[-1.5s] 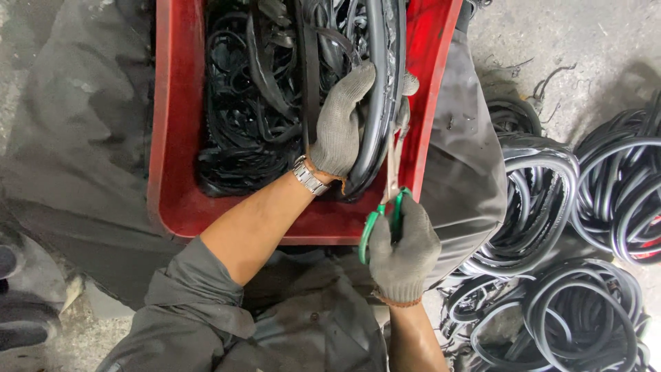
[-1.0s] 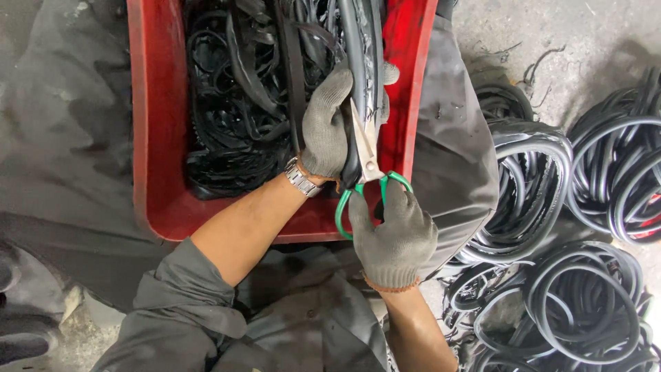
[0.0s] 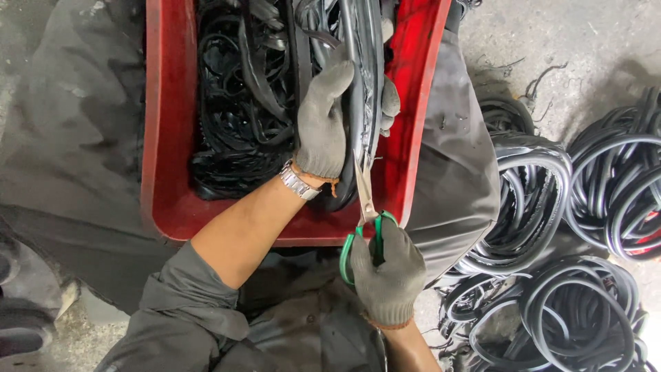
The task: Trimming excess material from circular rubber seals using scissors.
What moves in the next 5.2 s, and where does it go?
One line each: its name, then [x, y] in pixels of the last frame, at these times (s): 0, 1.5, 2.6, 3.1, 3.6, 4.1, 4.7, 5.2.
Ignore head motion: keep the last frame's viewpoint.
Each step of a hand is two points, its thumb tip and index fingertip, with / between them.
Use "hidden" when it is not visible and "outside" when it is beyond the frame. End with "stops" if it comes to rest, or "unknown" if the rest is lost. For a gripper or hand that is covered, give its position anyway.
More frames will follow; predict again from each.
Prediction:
green-handled scissors: [368, 210] [366, 174] [381, 188] [374, 218] [371, 188] [374, 180] [420, 156] [414, 202]
black circular rubber seal: [366, 88] [364, 84] [371, 94] [359, 96] [364, 89] [366, 89] [375, 98] [365, 93]
left hand: [342, 64]/[385, 36] [347, 73]/[381, 40] [355, 78]/[389, 51] [327, 54]/[390, 42] [339, 69]/[393, 63] [340, 68]/[394, 65] [345, 72]/[404, 78] [338, 68]/[395, 59]
right hand: [359, 233]/[373, 219] [350, 198]/[374, 195] [372, 209]/[382, 200] [367, 242]/[382, 223] [355, 213]/[378, 207] [362, 203]/[382, 196] [423, 162]/[411, 164] [409, 225]/[416, 217]

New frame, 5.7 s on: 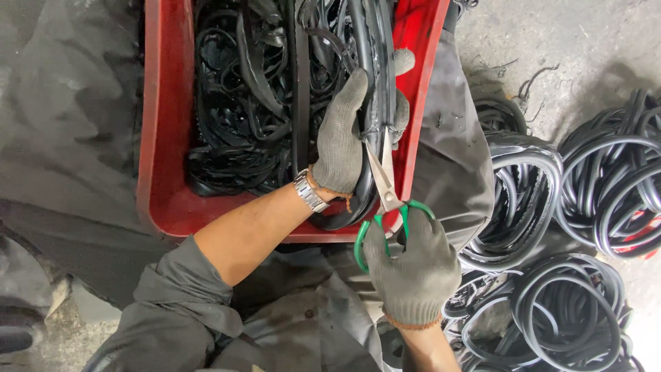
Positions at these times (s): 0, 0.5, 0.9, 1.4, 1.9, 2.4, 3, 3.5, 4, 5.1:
green-handled scissors: [388, 197] [439, 143] [437, 164] [427, 202] [382, 211] [415, 204] [388, 201] [384, 173] [389, 185] [373, 170]
black circular rubber seal: [380, 95] [390, 100] [387, 99] [386, 99] [384, 99] [383, 100] [383, 99] [377, 85] [369, 88] [372, 69]
left hand: [358, 72]/[407, 67] [367, 80]/[418, 75] [367, 87]/[417, 60] [368, 76]/[408, 57] [363, 80]/[399, 53] [361, 78]/[397, 53] [356, 75]/[394, 59] [355, 75]/[392, 58] [341, 43]/[412, 43] [349, 31]/[390, 50]
right hand: [373, 219]/[400, 208] [435, 162]/[444, 154] [426, 184]/[441, 174] [419, 226]/[436, 206] [368, 236]/[396, 222] [405, 232]/[398, 218] [372, 227]/[402, 215] [365, 202]/[399, 194] [388, 210]/[382, 201] [356, 194]/[380, 186]

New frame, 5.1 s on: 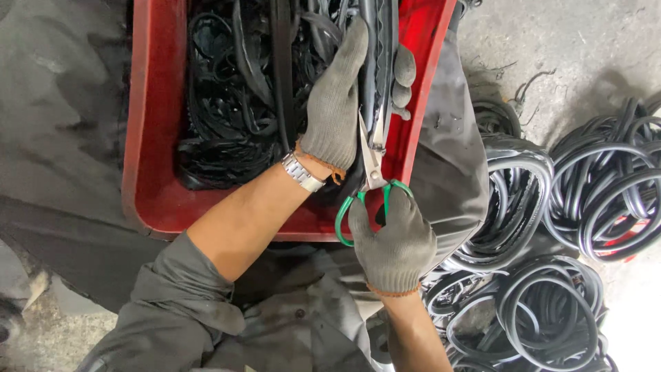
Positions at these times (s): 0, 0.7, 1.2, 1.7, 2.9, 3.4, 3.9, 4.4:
green-handled scissors: [373, 176] [373, 175] [405, 187] [393, 223] [386, 160] [393, 192] [391, 204] [380, 175]
black circular rubber seal: [377, 72] [365, 81] [371, 83] [386, 88] [375, 78] [389, 73] [421, 74] [389, 77]
left hand: [355, 32]/[396, 53] [343, 35]/[382, 49] [345, 37]/[391, 16] [364, 49]/[411, 31] [354, 51]/[404, 36] outside/[397, 7] [383, 36]/[403, 21] [368, 33]/[402, 51]
right hand: [355, 200]/[380, 192] [356, 199]/[386, 194] [408, 206]/[385, 205] [381, 242]/[400, 226] [371, 188]/[395, 187] [382, 217]/[397, 204] [371, 221]/[392, 221] [361, 197]/[392, 188]

